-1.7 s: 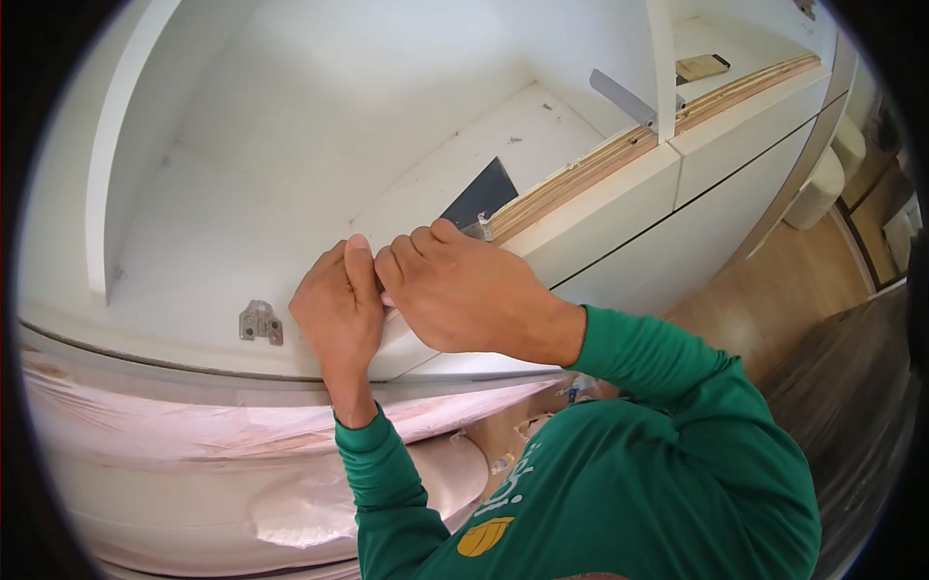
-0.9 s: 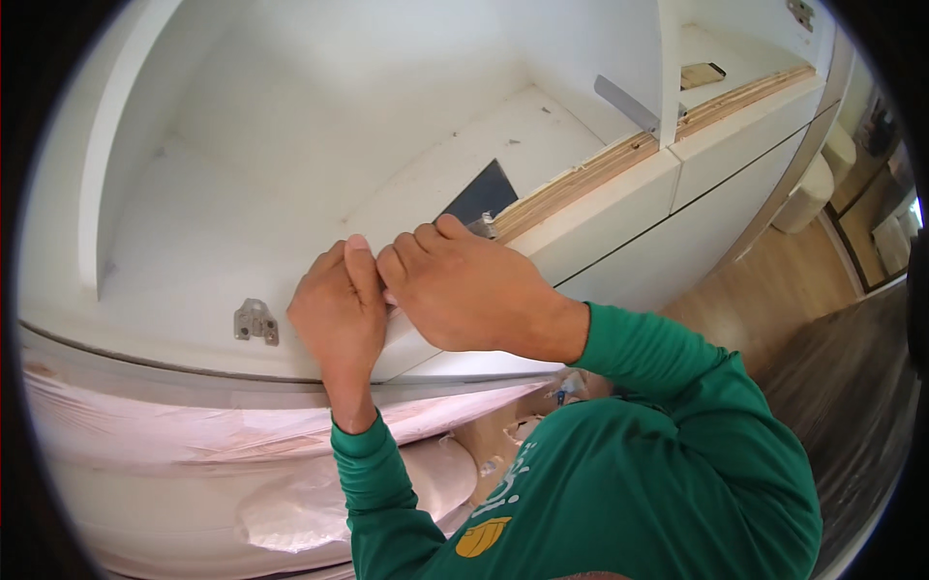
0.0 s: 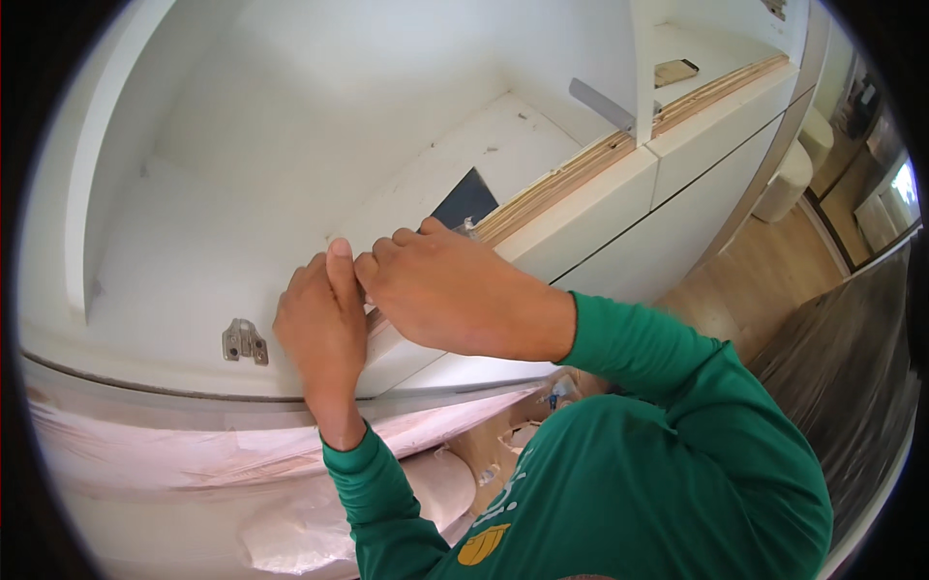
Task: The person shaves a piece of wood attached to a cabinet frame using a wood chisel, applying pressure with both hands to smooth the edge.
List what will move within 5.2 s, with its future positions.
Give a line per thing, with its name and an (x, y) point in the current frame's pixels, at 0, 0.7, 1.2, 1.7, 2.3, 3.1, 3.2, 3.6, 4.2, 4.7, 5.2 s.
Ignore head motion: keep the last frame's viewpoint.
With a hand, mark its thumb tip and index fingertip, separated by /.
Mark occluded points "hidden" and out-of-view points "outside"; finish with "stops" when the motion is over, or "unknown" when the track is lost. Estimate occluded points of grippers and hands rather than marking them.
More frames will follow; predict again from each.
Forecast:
left hand: (332, 245)/(342, 289) (328, 263)/(338, 305) (332, 257)/(348, 299) (328, 264)/(348, 312) (337, 255)/(352, 304) (337, 253)/(356, 302) (338, 254)/(358, 303) (342, 250)/(358, 300) (343, 251)/(357, 303) (337, 259)/(352, 309) (336, 251)/(356, 301)
right hand: (394, 294)/(401, 284) (366, 315)/(396, 292) (376, 302)/(394, 282) (383, 308)/(395, 289) (389, 302)/(398, 281) (393, 298)/(400, 283) (392, 299)/(403, 285) (394, 290)/(404, 276) (387, 300)/(408, 281) stops

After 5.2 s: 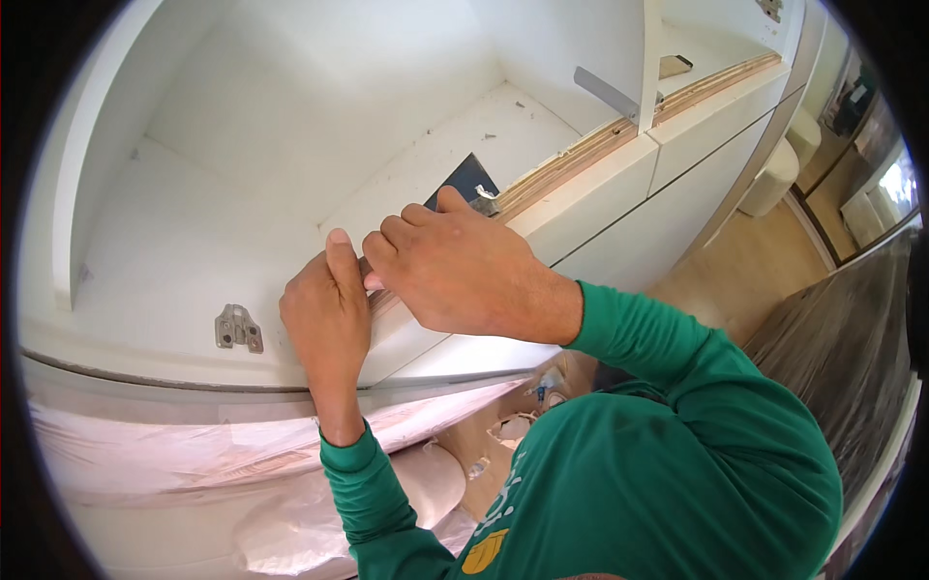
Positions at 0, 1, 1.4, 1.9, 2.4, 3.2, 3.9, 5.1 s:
wood chisel with wooden handle: (398, 252) (393, 247) (397, 247) (401, 258) (395, 250) (381, 268) (383, 250) (383, 267)
left hand: (335, 232)/(354, 285) (321, 241)/(338, 293) (327, 236)/(347, 290) (329, 239)/(344, 291) (325, 236)/(347, 291) (313, 247)/(331, 297) (318, 228)/(331, 283) (317, 243)/(333, 296)
right hand: (386, 278)/(407, 260) (382, 282)/(389, 265) (392, 279)/(397, 262) (382, 287)/(405, 271) (382, 282)/(401, 264) (374, 294)/(383, 280) (382, 274)/(387, 257) (381, 287)/(387, 271)

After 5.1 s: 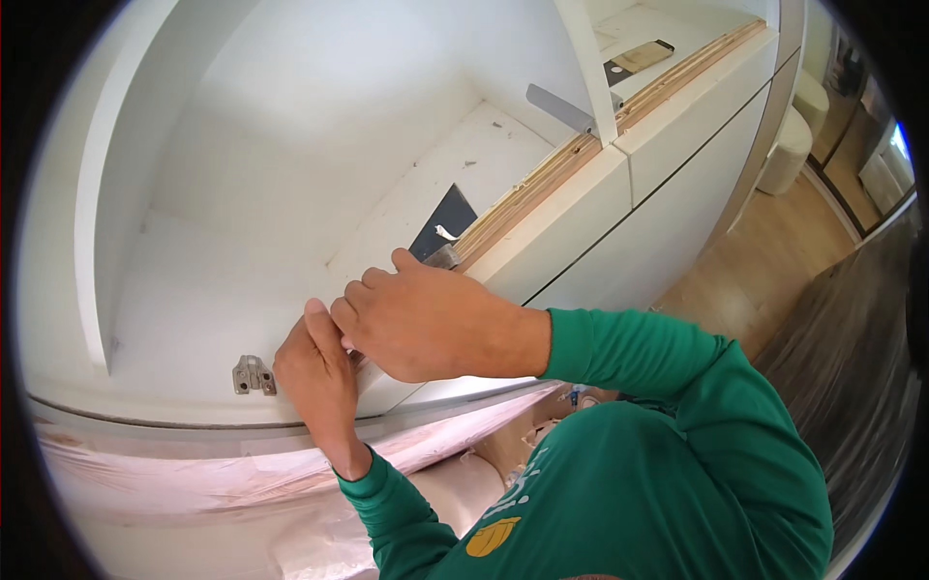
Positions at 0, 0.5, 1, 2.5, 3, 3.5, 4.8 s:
wood chisel with wooden handle: (376, 310) (384, 296) (392, 290) (387, 285) (393, 286) (394, 282) (404, 287)
left hand: (313, 297)/(337, 338) (323, 288)/(345, 329) (326, 278)/(349, 320) (324, 278)/(345, 322) (330, 275)/(355, 322) (332, 272)/(354, 322) (338, 272)/(362, 317)
right hand: (374, 331)/(378, 315) (379, 321)/(388, 302) (378, 319)/(390, 300) (379, 311)/(390, 294) (378, 316)/(394, 298) (383, 309)/(393, 291) (389, 316)/(405, 295)

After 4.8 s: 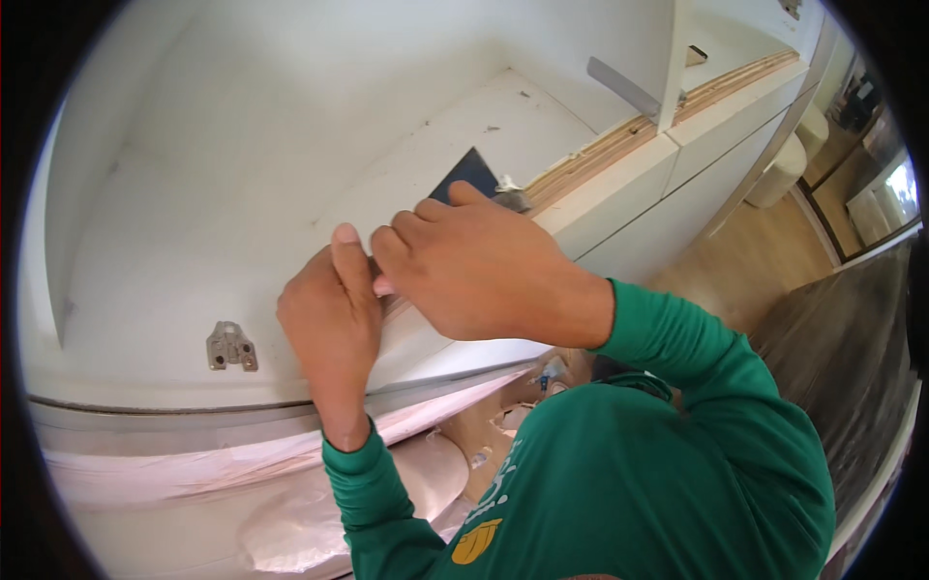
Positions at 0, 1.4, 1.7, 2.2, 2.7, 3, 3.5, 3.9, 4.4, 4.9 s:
wood chisel with wooden handle: (418, 248) (418, 238) (421, 235) (416, 242) (416, 231) (427, 235) (423, 227) (432, 233) (422, 235) (432, 231)
left hand: (344, 222)/(361, 279) (343, 220)/(359, 278) (347, 214)/(361, 277) (343, 224)/(355, 278) (344, 208)/(355, 270) (357, 209)/(370, 261) (349, 210)/(362, 266) (355, 210)/(369, 263) (349, 218)/(363, 271) (361, 206)/(374, 263)
right hand: (398, 279)/(419, 257) (397, 270)/(415, 245) (400, 268)/(419, 244) (397, 275)/(414, 249) (401, 262)/(423, 241) (408, 266)/(432, 247) (409, 263)/(426, 237) (406, 268)/(431, 244) (405, 269)/(424, 243) (412, 263)/(437, 237)

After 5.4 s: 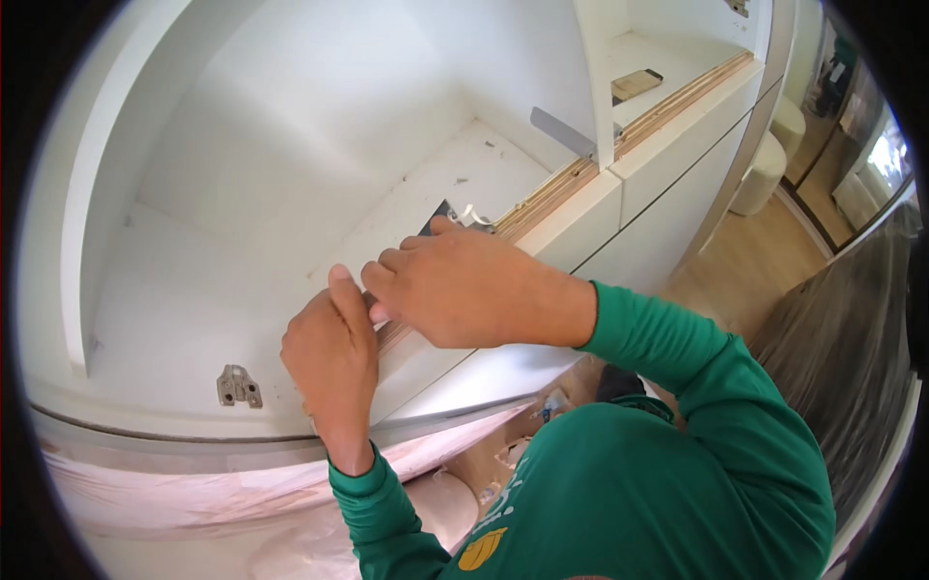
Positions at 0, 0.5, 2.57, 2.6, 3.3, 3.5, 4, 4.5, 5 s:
wood chisel with wooden handle: (399, 284) (415, 282) (306, 258) (302, 279) (787, 319) (812, 316) (358, 312) (367, 296) (366, 300)
left hand: (336, 269)/(352, 320) (350, 264)/(366, 312) (143, 400)/(123, 352) (157, 388)/(135, 344) (496, 281)/(471, 228) (464, 311)/(441, 263) (344, 371)/(324, 335) (334, 340)/(329, 309) (324, 342)/(324, 313)
right hand: (386, 317)/(403, 289) (397, 312)/(419, 290) (298, 314)/(305, 285) (301, 323)/(308, 292) (801, 314)/(775, 285) (819, 312)/(798, 285) (355, 355)/(360, 331) (360, 324)/(366, 311) (353, 327)/(361, 312)

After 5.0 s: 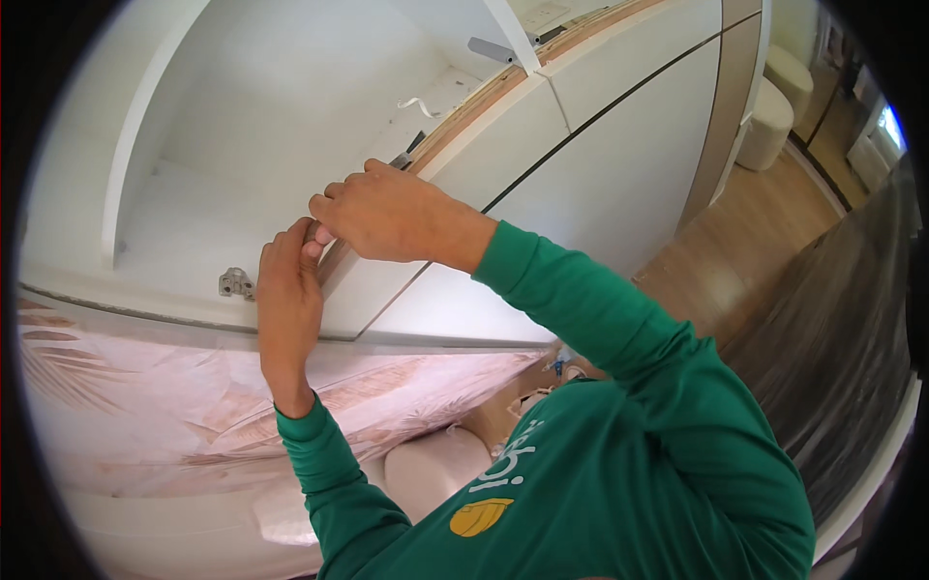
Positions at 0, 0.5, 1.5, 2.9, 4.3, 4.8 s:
wood chisel with wooden handle: (344, 207) (355, 196) (347, 202) (348, 201) (362, 199) (372, 188)
left hand: (306, 241)/(310, 222) (323, 234)/(326, 212) (304, 236)/(308, 216) (304, 244)/(310, 217) (319, 244)/(325, 213) (334, 232)/(339, 203)
right hand: (333, 231)/(341, 220) (359, 215)/(356, 206) (324, 231)/(340, 219) (325, 235)/(344, 218) (359, 217)/(357, 211) (368, 207)/(372, 196)

